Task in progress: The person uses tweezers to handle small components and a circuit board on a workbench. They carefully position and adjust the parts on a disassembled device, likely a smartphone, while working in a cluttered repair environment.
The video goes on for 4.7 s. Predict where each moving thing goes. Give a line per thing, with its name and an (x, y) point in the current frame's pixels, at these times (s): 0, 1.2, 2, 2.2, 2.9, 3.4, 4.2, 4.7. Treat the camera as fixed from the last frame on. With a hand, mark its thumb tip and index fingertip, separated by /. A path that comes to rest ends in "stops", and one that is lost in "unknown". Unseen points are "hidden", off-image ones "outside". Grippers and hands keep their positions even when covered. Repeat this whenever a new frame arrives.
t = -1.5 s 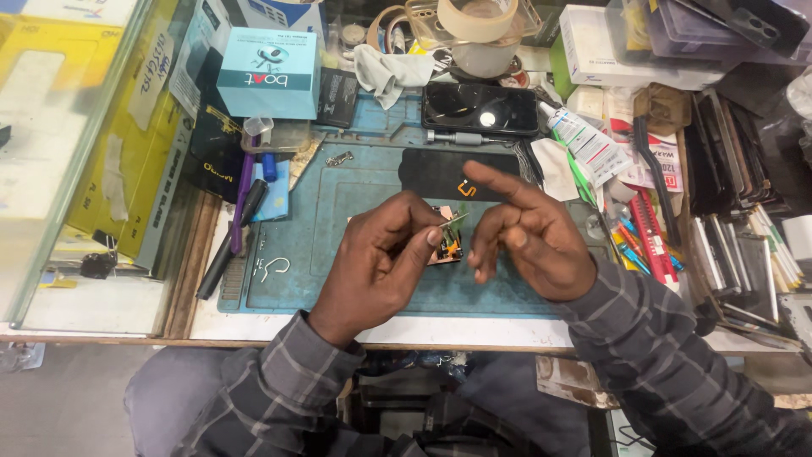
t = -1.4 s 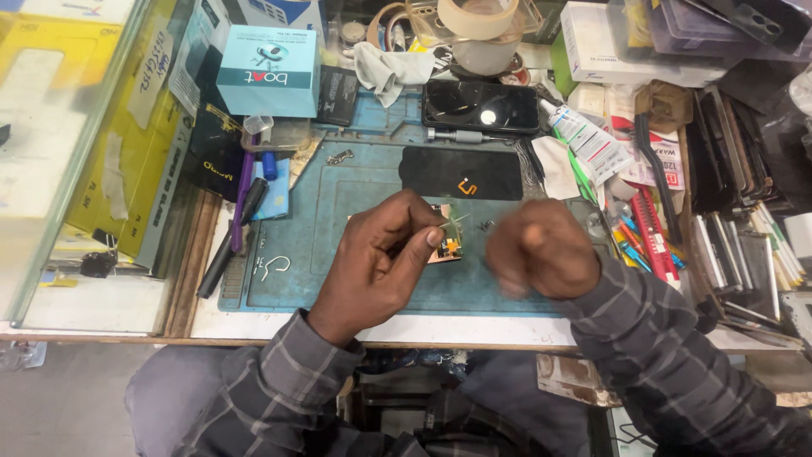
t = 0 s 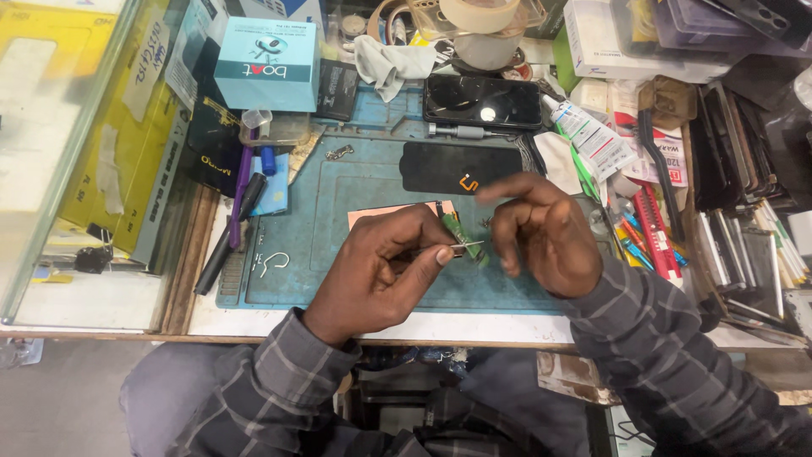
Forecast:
metal tweezers: (447, 248) (433, 263) (434, 265) (438, 265) (437, 266) (438, 258) stops
green plastic film strip: (466, 242) (454, 270) (462, 275) (462, 273) (460, 272) (460, 267) stops
left hand: (449, 253)/(436, 264) (430, 271)/(430, 263) (433, 274)/(433, 262) (433, 274)/(433, 263) (439, 272)/(436, 260) (438, 269)/(444, 254) stops
right hand: (573, 208)/(487, 202) (500, 246)/(497, 186) (488, 220)/(464, 178) (486, 220)/(463, 182) (490, 225)/(479, 192) (481, 251)/(478, 197) (487, 234)/(450, 211) (491, 230)/(460, 200)

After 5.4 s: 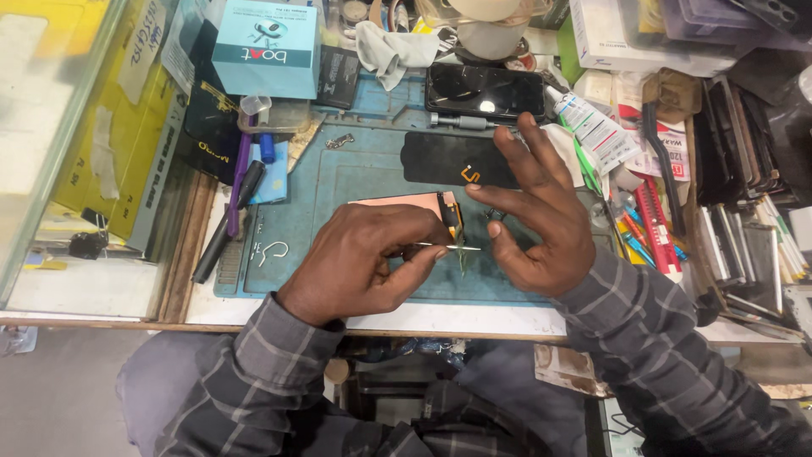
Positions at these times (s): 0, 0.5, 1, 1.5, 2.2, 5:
metal tweezers: (439, 246) (436, 238) (436, 240) (437, 241) (435, 209) (509, 170)
green plastic film strip: (461, 251) (456, 247) (454, 251) (493, 263) hidden hidden
left hand: (436, 255)/(441, 242) (432, 247)/(436, 236) (428, 251)/(433, 236) (434, 248)/(433, 237) (429, 214)/(422, 208) (318, 294)/(287, 299)
right hand: (497, 220)/(475, 192) (488, 241)/(494, 163) (487, 246)/(471, 174) (485, 219)/(458, 191) (488, 210)/(474, 187) (554, 167)/(559, 158)

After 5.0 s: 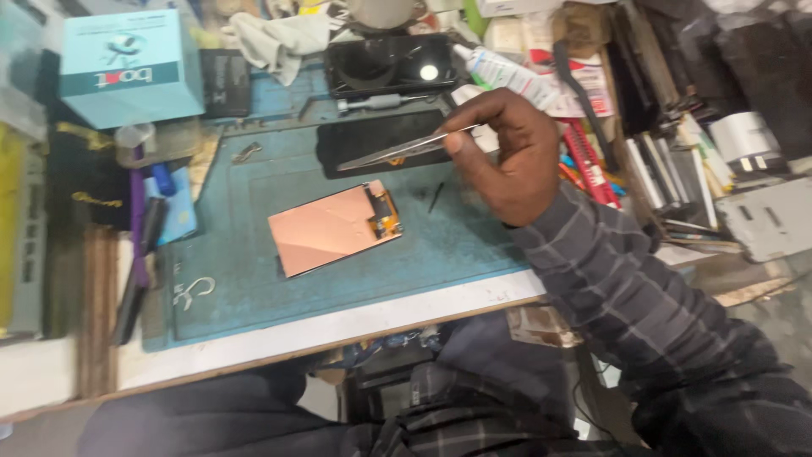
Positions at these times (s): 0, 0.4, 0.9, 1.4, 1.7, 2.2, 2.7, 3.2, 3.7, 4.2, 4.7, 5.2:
metal tweezers: (406, 149) (436, 133) (472, 136) (463, 134) (459, 138) (462, 147) (461, 148) (461, 154) (469, 136) (462, 142) (460, 157) (463, 161)
left hand: (176, 368)/(142, 383) (257, 284)/(219, 304) (354, 226)/(337, 211) (433, 284)/(411, 215) (484, 305)/(431, 210) (484, 304)/(433, 208) (481, 303)/(430, 209) (479, 302)/(429, 210) (480, 302)/(430, 210) (476, 299)/(428, 212) stops
right hand: (452, 135)/(456, 124) (479, 121)/(484, 108) (480, 117)/(481, 106) (460, 138)/(472, 122) (448, 154)/(467, 136) (445, 163)/(466, 150) (442, 161)/(469, 154) (443, 161)/(468, 157) (453, 137)/(476, 136) (448, 146)/(475, 142) (440, 166)/(466, 164) (444, 163)/(468, 162)

